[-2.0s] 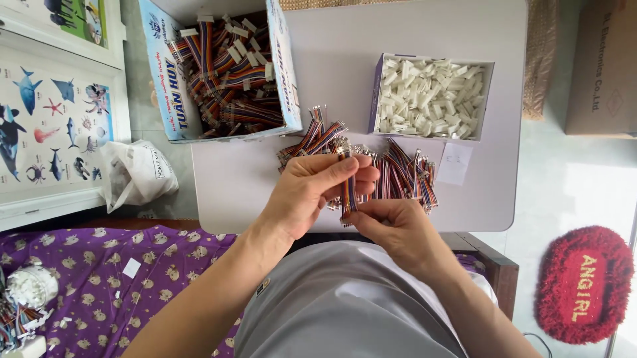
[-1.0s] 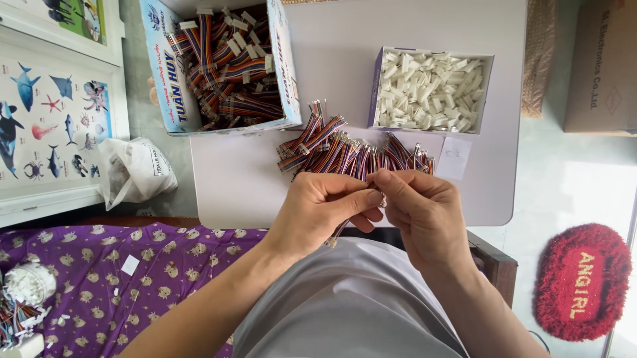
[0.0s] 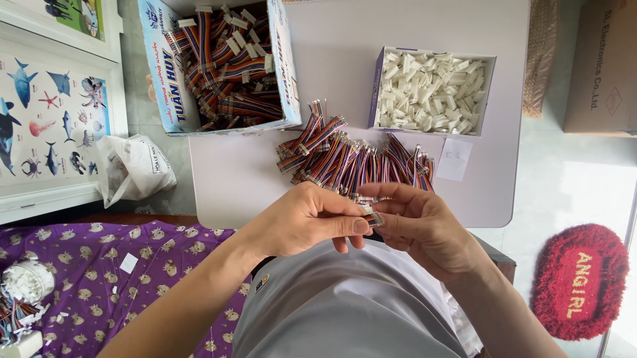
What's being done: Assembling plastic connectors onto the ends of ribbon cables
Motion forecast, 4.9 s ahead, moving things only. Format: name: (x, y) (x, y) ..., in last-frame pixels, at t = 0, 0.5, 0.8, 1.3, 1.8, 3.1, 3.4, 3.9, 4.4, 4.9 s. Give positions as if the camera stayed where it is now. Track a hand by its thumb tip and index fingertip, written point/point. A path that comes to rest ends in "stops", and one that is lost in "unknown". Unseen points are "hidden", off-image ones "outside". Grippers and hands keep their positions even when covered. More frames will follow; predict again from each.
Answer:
rainbow ribbon cable: (362, 219) (334, 220) (333, 220) (336, 218) (336, 219) (344, 208) (347, 209) (342, 205) (339, 199) (243, 78)
white plastic connector: (366, 209) (372, 214) (373, 212) (367, 212) (367, 215) (363, 207) (362, 208) (356, 206) (360, 201) (267, 67)
left hand: (367, 227)/(372, 233) (362, 226)/(357, 235) (360, 226)/(358, 233) (353, 223)/(357, 227) (354, 223)/(356, 230) (343, 201)/(342, 221) (350, 202)/(346, 224) (348, 206)/(349, 222) (349, 201)/(338, 220) (260, 79)/(260, 101)
right hand: (374, 222)/(364, 193) (382, 219)/(368, 204) (380, 218)/(365, 200) (377, 217)/(365, 200) (376, 218)/(365, 205) (363, 212)/(362, 197) (365, 211)/(362, 199) (355, 209)/(356, 199) (352, 203)/(356, 193) (381, 180)/(367, 177)

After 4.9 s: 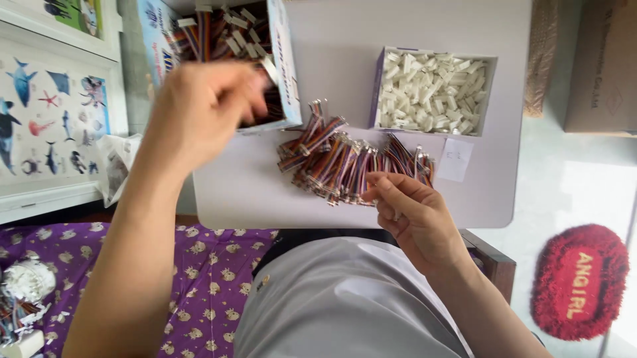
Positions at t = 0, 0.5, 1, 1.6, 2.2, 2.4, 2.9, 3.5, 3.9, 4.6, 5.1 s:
rainbow ribbon cable: (244, 80) (208, 46) stops
white plastic connector: (269, 69) (237, 36) stops
rainbow ribbon cable: hidden (322, 140) (337, 161) (349, 206) (345, 194) (343, 208) (321, 213) (308, 222) (307, 221) (308, 224) (324, 223)
white plastic connector: hidden hidden hidden hidden (377, 184) (372, 201) (362, 198) (358, 207) (358, 211) (359, 215) (357, 220)
left hand: (261, 81)/(261, 103) (304, 152)/(302, 153) (348, 179)/(356, 176) (370, 194)/(374, 204) (358, 196)/(366, 201) (357, 213)/(360, 223) (338, 214)/(341, 227) (333, 221)/(337, 228) (335, 224)/(337, 228) (338, 227)/(339, 233) (335, 232)/(346, 229)
right hand: (382, 182)/(368, 179) (349, 177)/(339, 177) (344, 194)/(340, 200) (371, 163)/(355, 175) (371, 193)/(362, 173) (373, 195)/(365, 183) (370, 207)/(359, 192) (371, 213)/(360, 201) (372, 214)/(359, 202) (373, 219)/(359, 205) (370, 221)/(359, 209)

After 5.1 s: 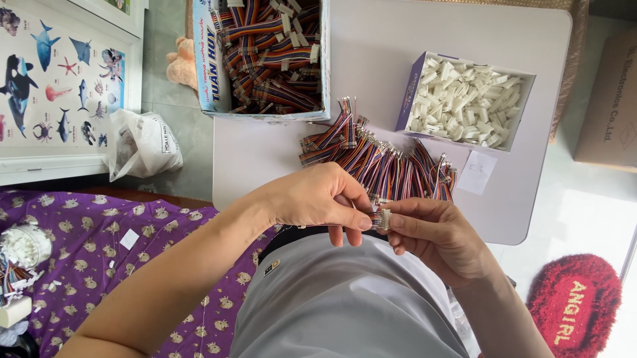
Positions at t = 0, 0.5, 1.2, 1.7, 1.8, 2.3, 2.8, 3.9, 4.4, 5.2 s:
rainbow ribbon cable: (353, 218) (359, 208) (369, 205) (368, 196) (368, 195) (316, 121) (262, 46) stops
white plastic connector: (384, 219) (381, 211) (394, 202) (390, 199) (390, 198) (329, 106) (267, 11) stops
rainbow ribbon cable: hidden hidden hidden hidden hidden hidden hidden (382, 208) (379, 193) (414, 208)
left hand: (368, 227)/(377, 225) (373, 208)/(375, 220) (379, 193)/(383, 210) (378, 201)/(386, 216) (378, 199)/(385, 212) (309, 69)/(300, 20) (339, 184)/(337, 171) (404, 206)/(412, 207) (388, 200)/(390, 213) (413, 218)/(409, 226)
right hand: (396, 222)/(385, 209) (381, 213)/(382, 203) (396, 202)/(393, 194) (391, 204)/(392, 194) (389, 201)/(390, 193) (429, 168)/(414, 164) (387, 184)/(376, 183) (393, 171)/(378, 180) (409, 200)/(403, 152) (408, 202)/(392, 193)

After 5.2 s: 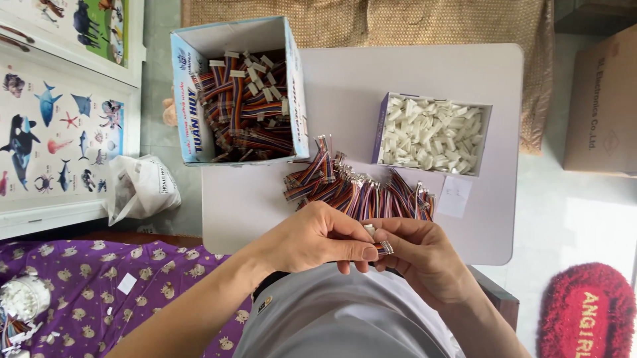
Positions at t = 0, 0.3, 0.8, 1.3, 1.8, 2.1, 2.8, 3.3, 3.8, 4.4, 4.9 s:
rainbow ribbon cable: (366, 252) (345, 242) (348, 242) (353, 238) (351, 236) (347, 230) (337, 224) (218, 110) stops
white plastic connector: (370, 230) (379, 237) (378, 238) (375, 238) (371, 236) (363, 235) (356, 227) (222, 84) stops
left hand: (376, 256)/(376, 263) (368, 244)/(364, 253) (366, 245)/(357, 255) (366, 243)/(349, 255) (355, 244)/(356, 251) (359, 238)/(357, 247) (343, 229)/(337, 246) (265, 121)/(260, 92) (277, 130)/(276, 116) (275, 136)/(281, 130) (348, 225)/(332, 229)
right hand: (380, 236)/(365, 228) (387, 241)/(376, 232) (387, 241)/(375, 228) (382, 241)/(376, 233) (380, 239)/(374, 229) (362, 238)/(363, 230) (355, 228)/(355, 222) (436, 137)/(441, 124) (395, 142)/(411, 129) (413, 127)/(415, 123) (472, 91)/(460, 96)

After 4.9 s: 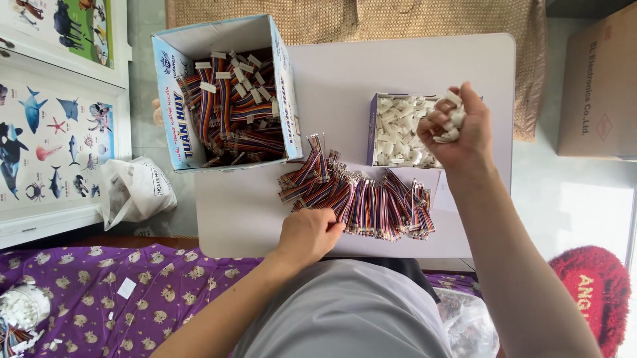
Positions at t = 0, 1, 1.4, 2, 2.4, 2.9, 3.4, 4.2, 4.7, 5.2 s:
handful of white plastic connectors: (450, 117) (381, 230) (384, 228) (390, 237) (395, 229) (401, 220) (397, 235) (401, 249) (397, 247) (405, 237)
rainbow ribbon cable: hidden (347, 199) (343, 197) (339, 206) (348, 242) (353, 212) (353, 226) (348, 228) (330, 239) (336, 236)
white plastic connector: hidden hidden hidden hidden hidden hidden (370, 214) (367, 223) (366, 229) (368, 230)
left hand: (344, 224)/(328, 228) (356, 191)/(363, 186) (356, 197)/(360, 201) (346, 187)/(360, 185) (374, 227)/(378, 237) (357, 213)/(364, 218) (360, 234)/(369, 235) (354, 234)/(362, 237) (349, 245)/(349, 250) (351, 244)/(350, 250)
right hand: (464, 85)/(452, 90) (350, 232)/(351, 239) (352, 236)/(359, 243) (356, 247)/(353, 248) (360, 206)/(353, 202) (393, 195)/(379, 183) (376, 212)/(360, 203) (371, 231)/(359, 220) (376, 228)/(361, 218) (378, 231)/(367, 218)

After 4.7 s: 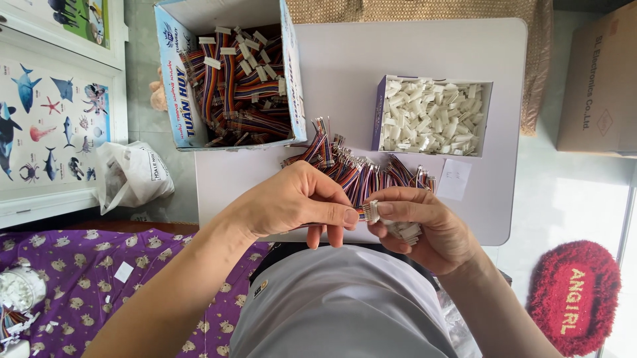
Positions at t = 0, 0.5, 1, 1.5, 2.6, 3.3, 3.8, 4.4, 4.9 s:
handful of white plastic connectors: (404, 230) (412, 220) (414, 214) (409, 216) (413, 211) (396, 215) (392, 206) (402, 208) (397, 218)
rainbow ribbon cable: (338, 218) (344, 215) (350, 218) (351, 214) (352, 207) (340, 209) (338, 197) hidden hidden
white plastic connector: (372, 211) (375, 212) (375, 215) (370, 214) (374, 206) (358, 209) (359, 198) hidden hidden
left hand: (358, 224)/(357, 230) (359, 224)/(358, 230) (361, 225)/(367, 230) (359, 215)/(362, 226) (361, 217)/(355, 235) (347, 210)/(338, 232) (340, 204)/(341, 201) (302, 141)/(307, 137) (326, 184)/(324, 182)
right hand: (383, 210)/(367, 200) (385, 213)/(374, 200) (382, 218)/(378, 206) (370, 215)/(373, 205) (375, 208)/(376, 200) (355, 213)/(359, 207) (358, 202)/(361, 197) (399, 168)/(377, 177) (385, 185)/(370, 179)

